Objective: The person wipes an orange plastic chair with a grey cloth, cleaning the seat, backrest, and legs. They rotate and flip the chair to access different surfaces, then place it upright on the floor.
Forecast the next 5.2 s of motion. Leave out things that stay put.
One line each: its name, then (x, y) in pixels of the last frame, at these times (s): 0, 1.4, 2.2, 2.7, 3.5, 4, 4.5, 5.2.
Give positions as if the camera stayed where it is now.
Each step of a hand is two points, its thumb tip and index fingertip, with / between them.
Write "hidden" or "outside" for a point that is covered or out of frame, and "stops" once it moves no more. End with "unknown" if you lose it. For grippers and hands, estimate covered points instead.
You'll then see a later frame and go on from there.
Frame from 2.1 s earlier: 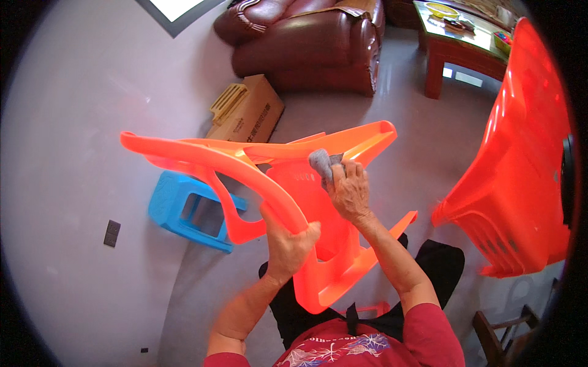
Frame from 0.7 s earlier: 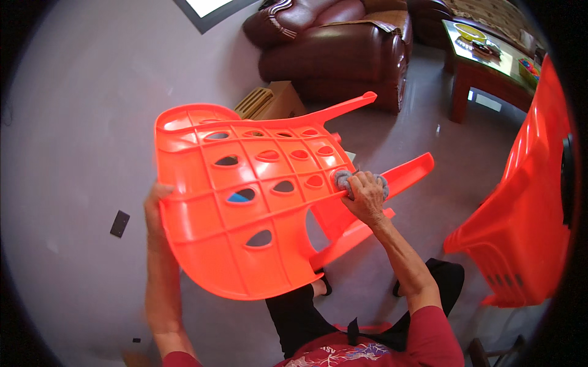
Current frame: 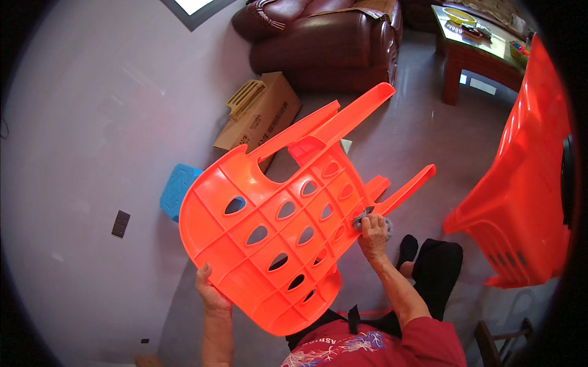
orange plastic armchair: (308, 206) (317, 178) (311, 192) (304, 203) (306, 200) (300, 218) (312, 165) (337, 151)
grey cloth: (369, 221) (362, 119) (360, 117) (280, 139) (255, 228) (307, 192) (312, 196) (367, 173)
left hand: (209, 266)/(215, 240) (217, 289)/(223, 262) (233, 307)/(228, 275) (243, 304)/(234, 276) (205, 285)/(224, 260) (182, 261)/(220, 240) (275, 144)/(291, 159) (289, 156)/(296, 148)
right hand: (362, 224)/(365, 222) (351, 134)/(358, 127) (348, 127)/(345, 119) (273, 129)/(274, 140) (240, 265)/(225, 254) (322, 190)/(316, 184) (325, 195)/(324, 188) (374, 173)/(379, 168)

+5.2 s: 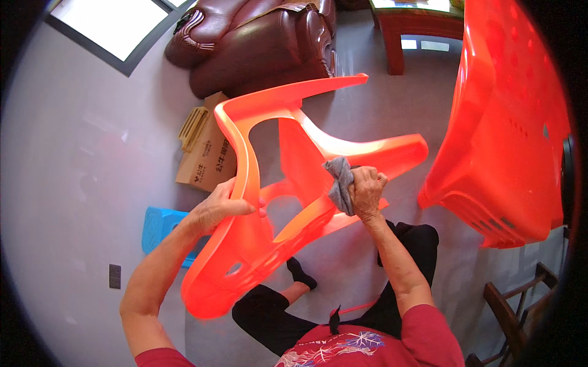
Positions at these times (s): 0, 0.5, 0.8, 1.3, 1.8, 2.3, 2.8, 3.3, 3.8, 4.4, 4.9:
orange plastic armchair: (303, 183) (284, 200) (268, 207) (277, 222) (294, 227) (301, 223) (303, 224) (289, 230) (277, 250) (278, 250) (263, 246)
grey cloth: (341, 183) (345, 164) (285, 135) (270, 152) (365, 171) (350, 168) (326, 139) (385, 133) (279, 171) (284, 299) (307, 157)
left hand: (255, 207)/(260, 191) (229, 253)/(233, 207) (229, 275)/(231, 223) (242, 303)/(234, 250) (253, 319)/(243, 266) (259, 331)/(248, 277) (262, 326)/(248, 272) (270, 330)/(256, 275) (271, 319)/(256, 266) (281, 331)/(258, 264) (289, 333)/(271, 274)
right hand: (348, 182)/(352, 175) (346, 159)/(344, 161) (276, 140)/(288, 138) (274, 162)/(275, 154) (366, 165)/(364, 165) (346, 160)/(347, 164) (328, 151)/(332, 141) (385, 136)/(389, 134) (265, 186)/(262, 171) (279, 318)/(278, 318) (295, 160)/(290, 132)

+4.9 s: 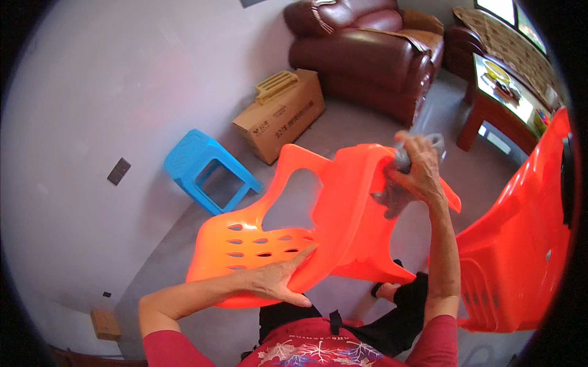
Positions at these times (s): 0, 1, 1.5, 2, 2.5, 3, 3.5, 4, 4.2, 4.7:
orange plastic armchair: (326, 216) (318, 180) (319, 195) (320, 194) (317, 191) (315, 186) (305, 186) (320, 186) (322, 188) (324, 190)
grey cloth: (404, 165) (381, 246) (321, 293) (385, 218) (358, 234) (351, 195) (319, 197) (331, 232) (367, 228) (390, 201)
left hand: (309, 306)/(311, 246) (274, 240)/(283, 222) (242, 213)/(258, 205) (301, 236)/(299, 222) (293, 238)/(291, 237) (292, 240)/(289, 240) (294, 245)/(292, 240) (293, 237)/(290, 237) (290, 237)/(287, 237) (287, 237)/(286, 238)
right hand: (394, 162)/(403, 140) (368, 245)/(373, 237) (331, 303)/(328, 287) (361, 248)/(368, 228) (335, 253)/(344, 233) (342, 213)/(344, 196) (302, 215)/(308, 197) (322, 250)/(320, 234) (351, 245)/(353, 229) (389, 205)/(410, 199)

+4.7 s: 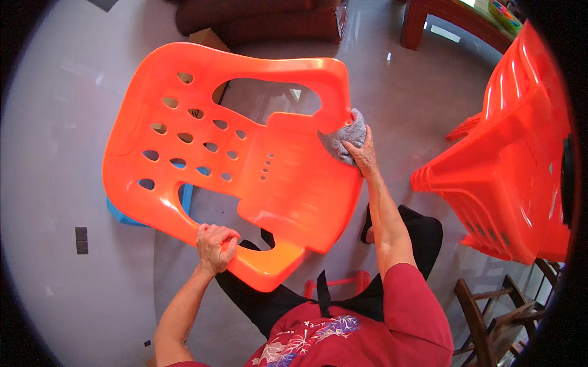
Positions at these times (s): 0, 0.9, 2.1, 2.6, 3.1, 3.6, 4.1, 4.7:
orange plastic armchair: (253, 165) (247, 174) (233, 175) (221, 175) (213, 164) (221, 163) (226, 153) (236, 155)
grey cloth: (345, 138) (320, 242) (270, 226) (252, 234) (153, 199) (171, 61) (162, 142) (204, 68)
left hand: (235, 240)/(235, 240) (237, 232)/(235, 233) (240, 239)/(236, 225) (249, 248)/(214, 209) (249, 255)/(212, 221) (265, 253)/(252, 231) (264, 255)/(251, 237) (260, 257)/(250, 240)
right hand: (344, 144)/(367, 126) (306, 247)/(307, 241) (281, 241)/(274, 235) (262, 247)/(254, 244) (169, 227)/(153, 214) (168, 94)/(165, 72) (166, 175)/(153, 153) (213, 96)/(202, 77)

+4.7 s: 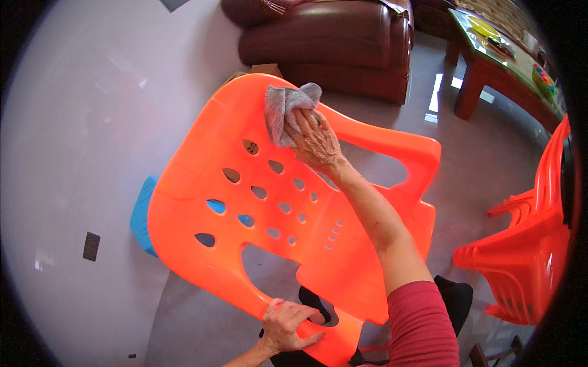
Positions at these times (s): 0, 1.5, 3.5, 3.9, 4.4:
grey cloth: (288, 110) (341, 209) (202, 183) (287, 142) (325, 223)
left hand: (323, 330)/(314, 313) (307, 320)/(307, 311) (320, 324)/(314, 312) (322, 323)/(316, 312) (314, 317)/(312, 310)
right hand: (292, 145)/(285, 120) (346, 237)/(346, 219) (213, 215)/(207, 191) (262, 173)/(273, 150) (330, 245)/(330, 232)

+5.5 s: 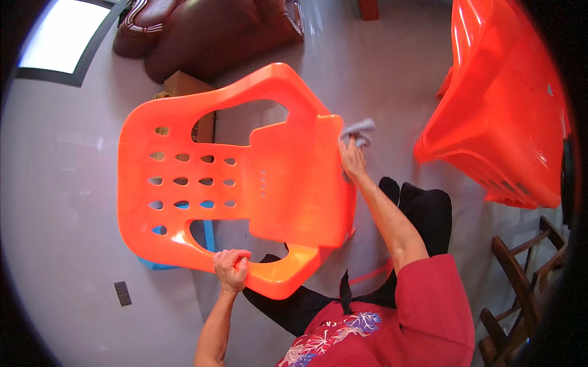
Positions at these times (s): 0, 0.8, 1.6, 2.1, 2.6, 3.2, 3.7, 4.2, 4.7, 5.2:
orange plastic armchair: (246, 182) (224, 198) (210, 216) (225, 199) (223, 193) (227, 184) (132, 140) hidden hidden hidden
grey cloth: (356, 134) (359, 222) (267, 249) (321, 181) (226, 83) (233, 85) (147, 8) hidden hidden hidden
left hand: (245, 260)/(248, 258) (254, 245)/(250, 241) (243, 253)/(230, 234) (244, 257)/(233, 261) (254, 270)/(241, 269) (280, 275)/(257, 277) (174, 264)/(166, 251) (29, 168)/(32, 145) unknown
right hand: (339, 144)/(351, 134) (347, 217)/(349, 223) (276, 273)/(268, 254) (329, 199)/(322, 185) (233, 101)/(239, 78) (245, 113)/(244, 88) (141, 50)/(161, 5) unknown

